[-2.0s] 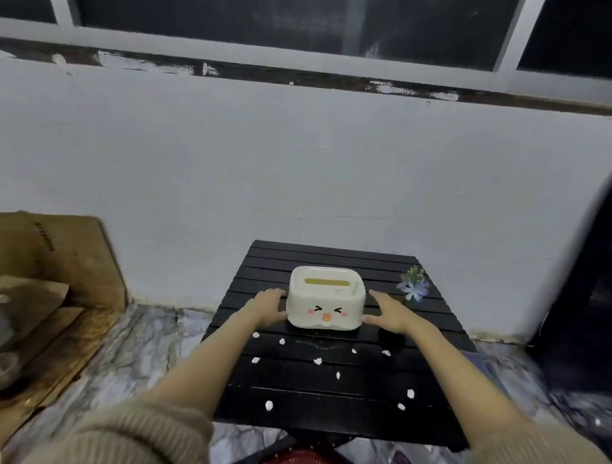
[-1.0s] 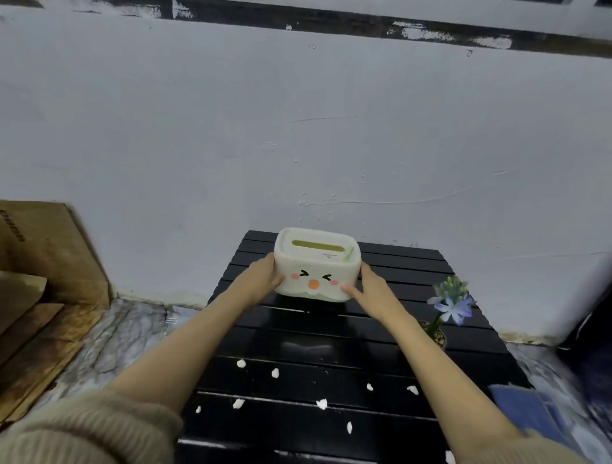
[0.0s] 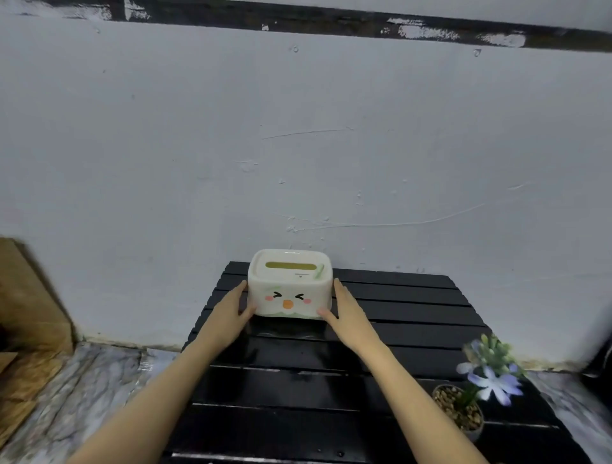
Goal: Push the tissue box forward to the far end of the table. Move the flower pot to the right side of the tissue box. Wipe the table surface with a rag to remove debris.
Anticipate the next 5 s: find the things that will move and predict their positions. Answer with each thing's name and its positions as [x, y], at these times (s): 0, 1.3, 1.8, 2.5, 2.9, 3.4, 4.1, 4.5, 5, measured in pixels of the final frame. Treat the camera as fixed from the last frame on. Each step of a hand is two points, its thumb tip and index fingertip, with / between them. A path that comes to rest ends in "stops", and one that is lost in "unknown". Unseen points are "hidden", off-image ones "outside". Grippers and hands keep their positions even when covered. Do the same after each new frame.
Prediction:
small gray pot with blue flower: [465, 402] [465, 402] [449, 395] [366, 293] [363, 298] stops
left hand: [259, 301]/[252, 279] [272, 377]/[272, 350] [271, 378]/[271, 350] [272, 374]/[271, 347] [271, 376]/[270, 347] [282, 378]/[277, 344] outside/[258, 421] outside outside
right hand: [316, 306]/[332, 276] [450, 452]/[473, 387] [426, 425]/[446, 378] [352, 316]/[368, 288] [359, 331]/[382, 292] [490, 459]/[505, 406] outside outside outside/[357, 458]

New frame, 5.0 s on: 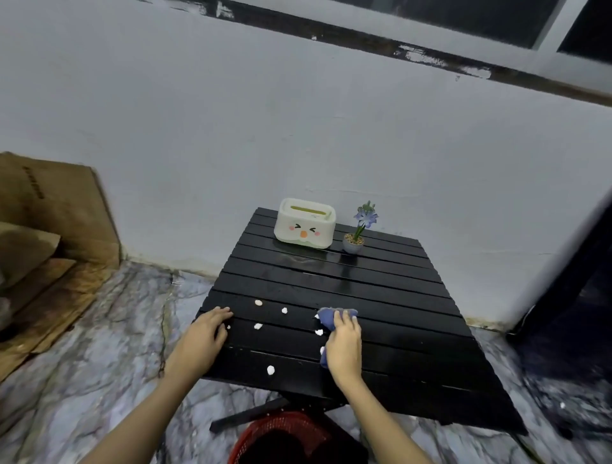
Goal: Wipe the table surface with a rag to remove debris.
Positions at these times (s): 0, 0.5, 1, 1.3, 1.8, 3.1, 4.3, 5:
blue rag: [331, 325] [300, 354] [342, 362] [377, 358] [324, 381] [278, 293] [288, 322] [245, 336]
left hand: [223, 326]/[232, 313] [219, 327]/[231, 313] [218, 326]/[231, 312] [218, 327]/[231, 312] [217, 326]/[231, 312] [217, 326]/[232, 309] [211, 323]/[226, 300] [205, 323]/[214, 300]
right hand: [342, 330]/[342, 307] [307, 356]/[288, 342] [345, 365]/[324, 344] [380, 367]/[370, 343] [329, 391]/[315, 364] [278, 292]/[271, 274] [282, 318]/[265, 304] [246, 327]/[228, 316]

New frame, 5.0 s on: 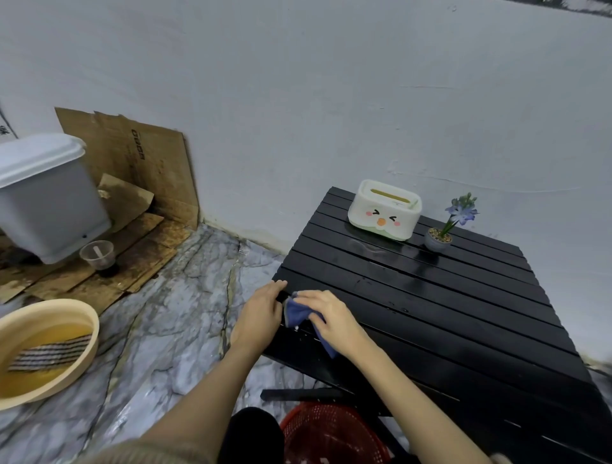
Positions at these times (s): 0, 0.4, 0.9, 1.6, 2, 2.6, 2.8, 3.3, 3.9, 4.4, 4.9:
blue rag: [302, 317] [325, 384] [338, 320] [347, 376] [474, 360] [349, 325] [329, 344] [409, 361] [426, 308] [354, 311] [507, 347]
right hand: [313, 313]/[296, 298] [333, 379]/[311, 366] [346, 316]/[329, 295] [358, 369]/[336, 354] [474, 364]/[480, 343] [354, 325]/[351, 300] [336, 343]/[323, 318] [407, 365]/[398, 333] [429, 307]/[441, 298] [365, 312]/[357, 292] [521, 352]/[518, 331]

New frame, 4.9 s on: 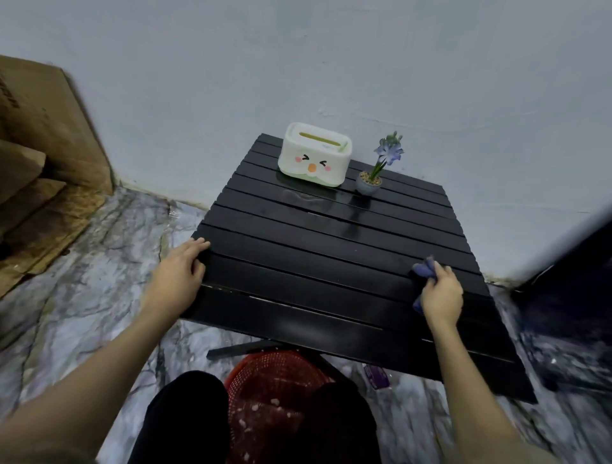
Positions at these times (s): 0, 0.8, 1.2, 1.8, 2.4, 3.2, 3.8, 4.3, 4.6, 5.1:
blue rag: [426, 276] [464, 322] [372, 260] [481, 310] [483, 343] [390, 278] [343, 285] [231, 303] [238, 248] [292, 288]
left hand: [196, 261]/[207, 240] [200, 263]/[210, 242] [228, 264]/[233, 242] [300, 276]/[307, 254] [340, 291]/[347, 269] [284, 293]/[289, 268] [219, 297]/[222, 270] [169, 283]/[176, 258] [158, 275]/[166, 250] [206, 261]/[210, 235]
right hand: [436, 279]/[435, 261] [469, 328]/[467, 306] [373, 263]/[372, 246] [486, 315]/[487, 300] [485, 351]/[484, 330] [393, 280]/[391, 265] [346, 289]/[340, 272] [242, 309]/[227, 293] [244, 250]/[237, 235] [298, 299]/[282, 280]

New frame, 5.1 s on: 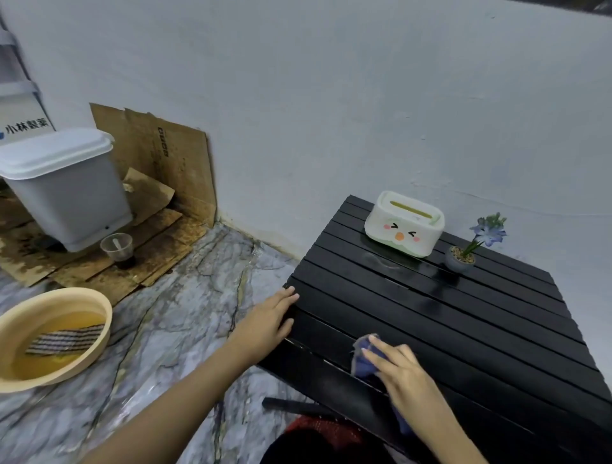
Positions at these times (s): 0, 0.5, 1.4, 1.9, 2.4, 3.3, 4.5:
blue rag: [370, 362] [323, 284] [330, 283] [486, 352] [441, 407] [435, 299] [420, 362]
left hand: [293, 315]/[299, 290] [302, 310]/[308, 289] [308, 299]/[320, 285] [315, 308]/[329, 293] [382, 352]/[395, 335] [383, 322]/[394, 307] [353, 352]/[364, 336]
right hand: [375, 375]/[362, 351] [329, 281]/[325, 269] [338, 278]/[327, 266] [506, 347]/[500, 336] [469, 424]/[455, 400] [453, 297]/[454, 286] [442, 386]/[443, 359]

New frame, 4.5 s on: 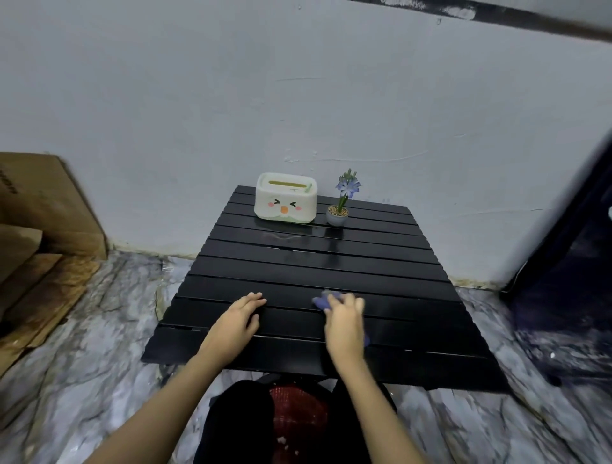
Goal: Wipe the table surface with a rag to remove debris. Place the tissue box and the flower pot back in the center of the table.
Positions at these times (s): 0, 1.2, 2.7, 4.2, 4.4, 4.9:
white tissue box with cartoon face: [286, 198] [286, 198] [307, 218] [304, 251] stops
small gray pot with blue flower: [338, 209] [338, 209] [338, 209] [338, 207] [339, 208] [373, 230]
blue rag: [329, 305] [482, 354] stops
left hand: [258, 314]/[266, 297] [254, 293]/[258, 276] [281, 232]/[278, 208] [240, 276]/[240, 258] stops
right hand: [333, 312]/[330, 292] [416, 298]/[427, 281] [322, 234]/[335, 208] [327, 220]/[349, 202] [329, 219]/[343, 207] [360, 243]/[374, 229]

